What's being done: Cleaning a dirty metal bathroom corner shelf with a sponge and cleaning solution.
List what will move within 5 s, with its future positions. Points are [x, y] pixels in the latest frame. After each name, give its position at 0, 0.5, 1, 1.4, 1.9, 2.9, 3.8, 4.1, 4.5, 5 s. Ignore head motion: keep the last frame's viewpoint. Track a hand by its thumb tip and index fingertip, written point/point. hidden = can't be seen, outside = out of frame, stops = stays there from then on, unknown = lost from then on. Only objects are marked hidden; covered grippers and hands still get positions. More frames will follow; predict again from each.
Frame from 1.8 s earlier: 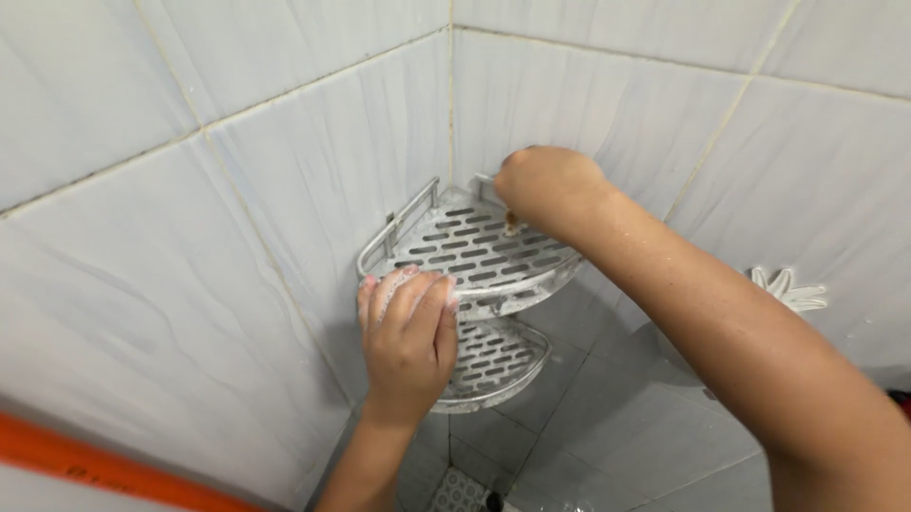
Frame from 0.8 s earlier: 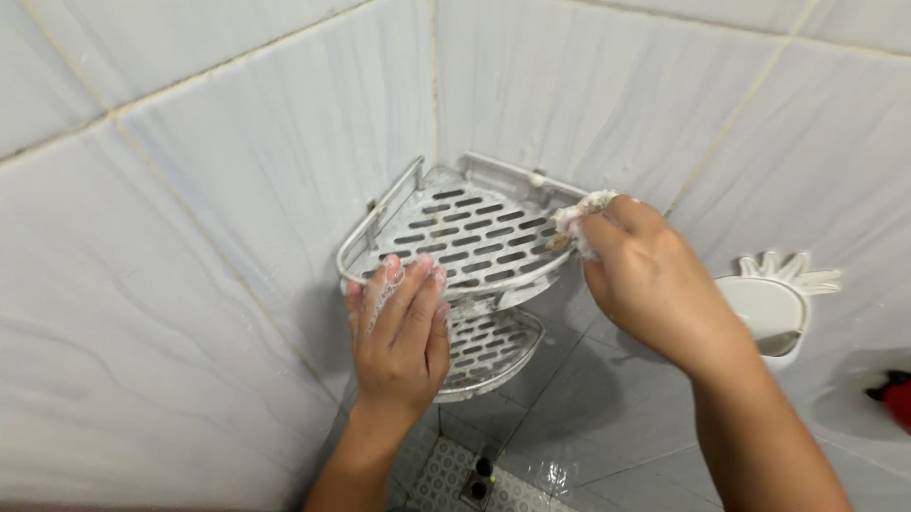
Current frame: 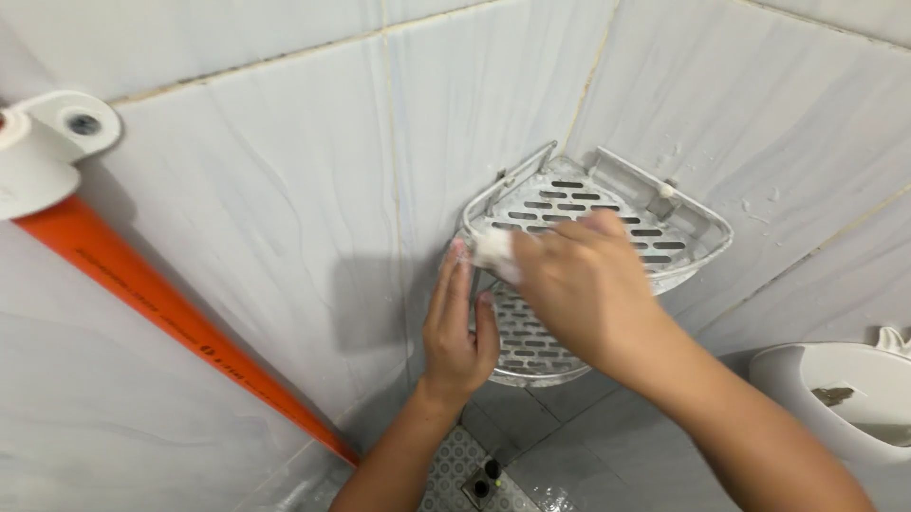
small soapy yellowish sponge: [492, 250] [523, 261] [515, 180] [533, 177] [537, 188] [540, 237] [704, 316] [706, 313] [706, 324] [703, 323]
left hand: [480, 295]/[466, 254] [475, 290]/[453, 244] [482, 274]/[474, 243] [485, 270]/[476, 244] [463, 272]/[473, 249] [478, 281]/[478, 254] [560, 272]/[557, 253] [568, 275]/[566, 265] [580, 273]/[569, 248] [569, 270]/[557, 243]
right hand: [511, 266]/[518, 248] [522, 258]/[541, 258] [543, 192]/[499, 183] [553, 176]/[533, 159] [558, 194]/[558, 175] [577, 226]/[545, 220] [695, 333]/[703, 300] [700, 332]/[712, 299] [698, 332]/[710, 306] [694, 333]/[707, 307]

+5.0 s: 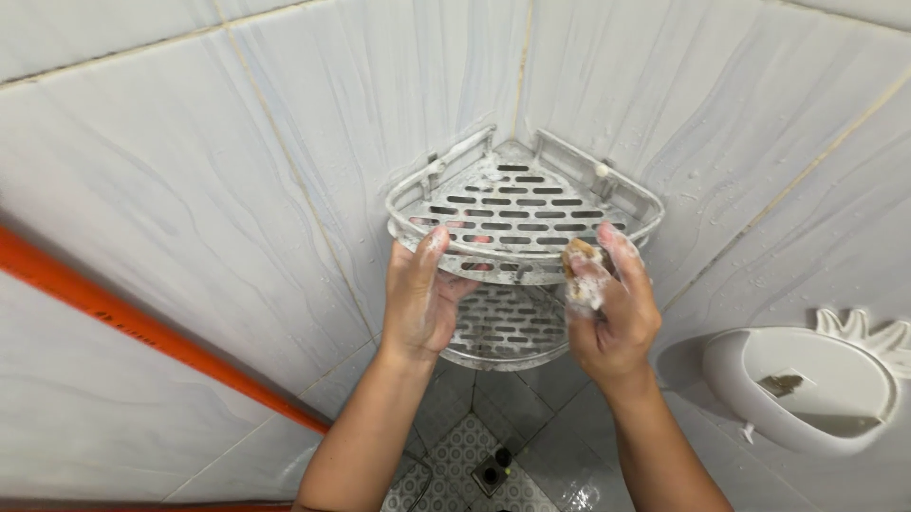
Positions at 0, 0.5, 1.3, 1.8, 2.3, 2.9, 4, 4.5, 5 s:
small soapy yellowish sponge: [584, 276] [581, 313] [584, 288] [587, 276] [598, 269] [602, 270] [538, 287] [503, 284] [583, 246]
left hand: [440, 232]/[445, 211] [422, 276]/[402, 246] [412, 232]/[396, 212] [429, 232]/[422, 234] [470, 263]/[439, 249] [455, 259]/[440, 243] [456, 294]/[474, 271] [466, 307]/[486, 287] [436, 295]/[452, 267]
right hand: [580, 288]/[582, 259] [574, 323]/[582, 299] [600, 269]/[615, 236] [591, 261]/[601, 238] [596, 258]/[599, 240] [599, 263]/[605, 242] [547, 301]/[549, 274] [544, 302]/[528, 277] [591, 267]/[580, 238]

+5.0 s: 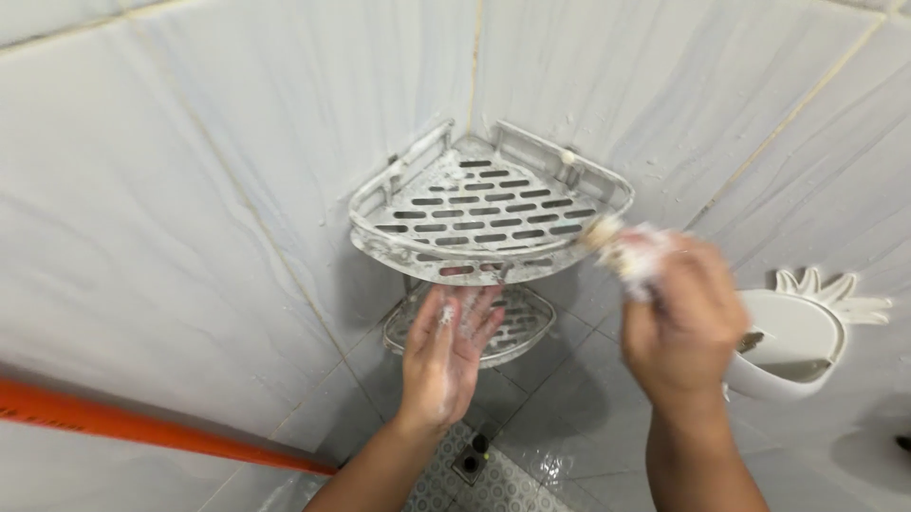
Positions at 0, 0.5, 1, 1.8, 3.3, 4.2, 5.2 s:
small soapy yellowish sponge: [622, 249] [467, 166] [463, 149] [458, 163] [439, 216] [468, 185] [417, 228]
left hand: [450, 306]/[463, 272] [415, 277]/[414, 235] [443, 275]/[437, 224] [452, 283]/[449, 235] [446, 284]/[450, 241] [449, 280]/[449, 234] [426, 278]/[438, 241]
right hand: [630, 270]/[620, 242] [502, 169]/[501, 165] [502, 174]/[497, 173] [489, 162]/[475, 148] [465, 226]/[459, 229] [515, 191]/[510, 186] [446, 240]/[430, 233]

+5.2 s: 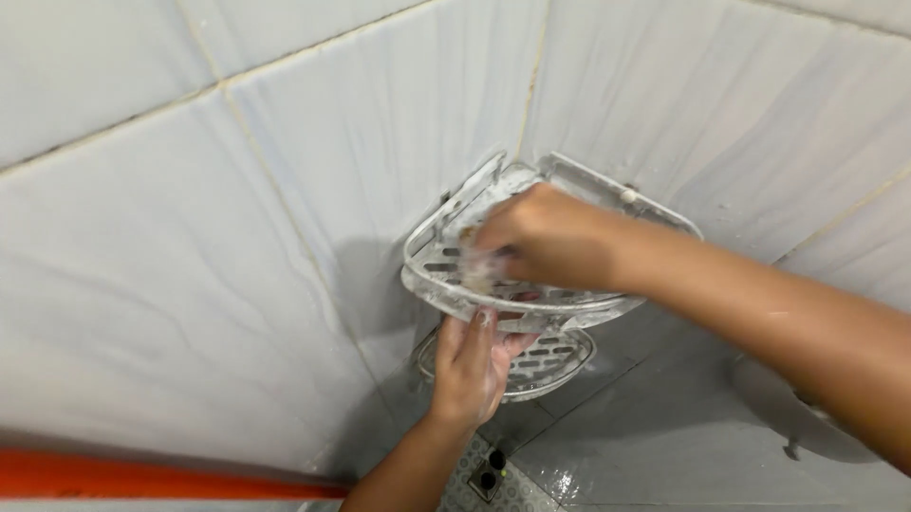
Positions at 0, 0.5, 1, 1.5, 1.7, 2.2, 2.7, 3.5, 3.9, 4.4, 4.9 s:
small soapy yellowish sponge: [480, 263] [484, 272] [435, 289] [454, 289] [431, 296] [460, 290] [472, 260] [486, 282] [456, 302] [493, 305] [506, 294]
left hand: [485, 311]/[493, 275] [447, 309]/[458, 270] [465, 309]/[470, 275] [466, 319]/[469, 285] [475, 321]/[470, 282] [474, 321]/[471, 280] [473, 310]/[473, 271] [460, 304]/[466, 270] [453, 318]/[467, 270] [450, 317]/[463, 273] [473, 314]/[485, 278]
right hand: [509, 275]/[492, 267] [492, 272]/[465, 274] [467, 275]/[453, 280] [484, 274]/[468, 279] [467, 280]/[457, 281] [494, 276]/[479, 285] [507, 260]/[487, 272] [512, 275]/[503, 277] [497, 304]/[471, 311] [518, 288]/[493, 299] [528, 287]/[503, 296]

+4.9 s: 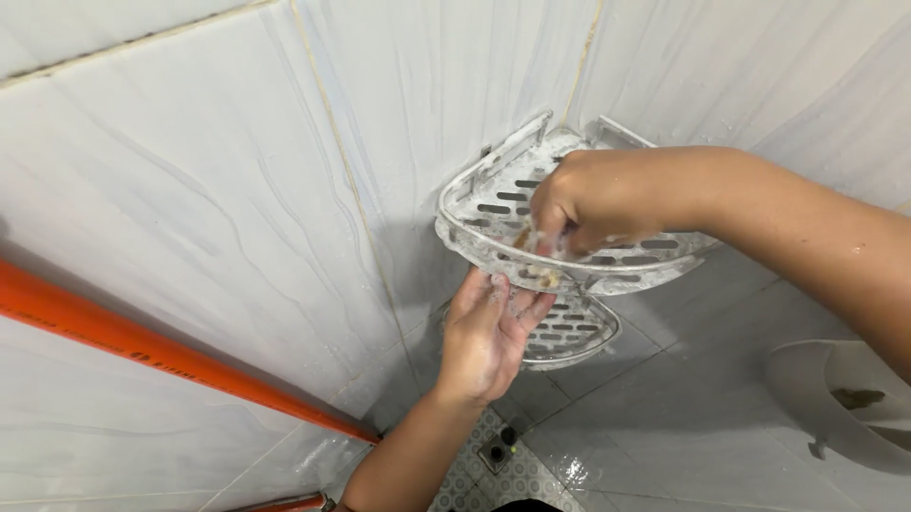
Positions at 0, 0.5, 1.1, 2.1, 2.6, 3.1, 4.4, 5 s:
small soapy yellowish sponge: [538, 260] [525, 258] [558, 255] [786, 182] [675, 271] [615, 287] [525, 241] [552, 278]
left hand: [501, 276]/[517, 244] [507, 278]/[515, 242] [549, 285]/[556, 254] [563, 285]/[574, 262] [558, 295]/[575, 273] [526, 296]/[550, 279] [533, 288]/[536, 242] [558, 307]/[525, 259]
right hand: [561, 256]/[534, 262] [544, 254]/[527, 255] [578, 266]/[556, 262] [802, 223]/[812, 177] [670, 288]/[675, 274] [630, 307]/[633, 288] [551, 245]/[522, 234] [558, 234]/[535, 196]

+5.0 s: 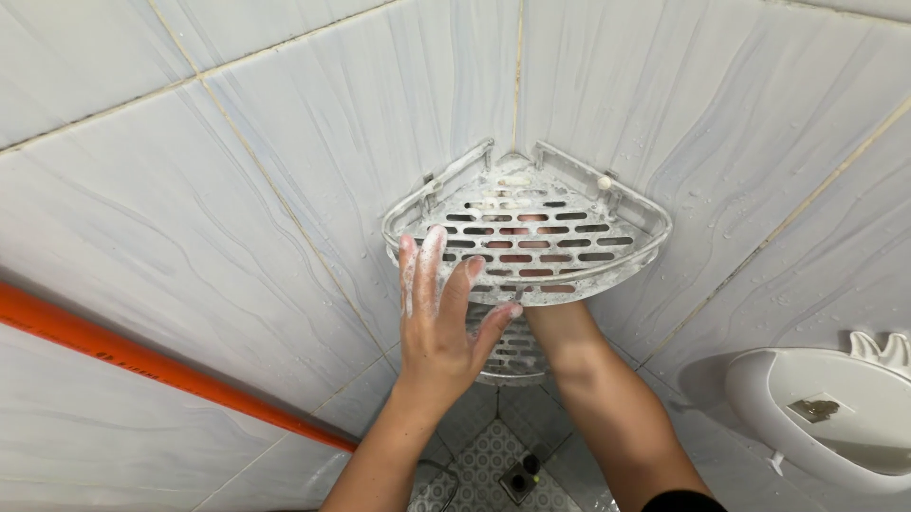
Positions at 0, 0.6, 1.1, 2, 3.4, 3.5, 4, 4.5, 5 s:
small soapy yellowish sponge: [525, 278] [555, 311] [570, 314] [568, 305] [631, 290] [600, 296] [615, 295] [616, 277] [543, 312]
left hand: [516, 306]/[475, 260] [518, 301]/[485, 254] [528, 298]/[491, 248] [531, 283]/[510, 250] [518, 300]/[520, 286] [515, 299]/[517, 286] [510, 302]/[509, 293] [519, 316]/[522, 308] [484, 301]/[482, 289]
right hand: [511, 234]/[491, 198] [587, 271]/[574, 249] [575, 318]/[582, 286] [571, 297]/[579, 282] [632, 299]/[651, 288] [607, 294]/[613, 279] [618, 309]/[623, 280] [620, 280]/[634, 271] [568, 316]/[571, 275]

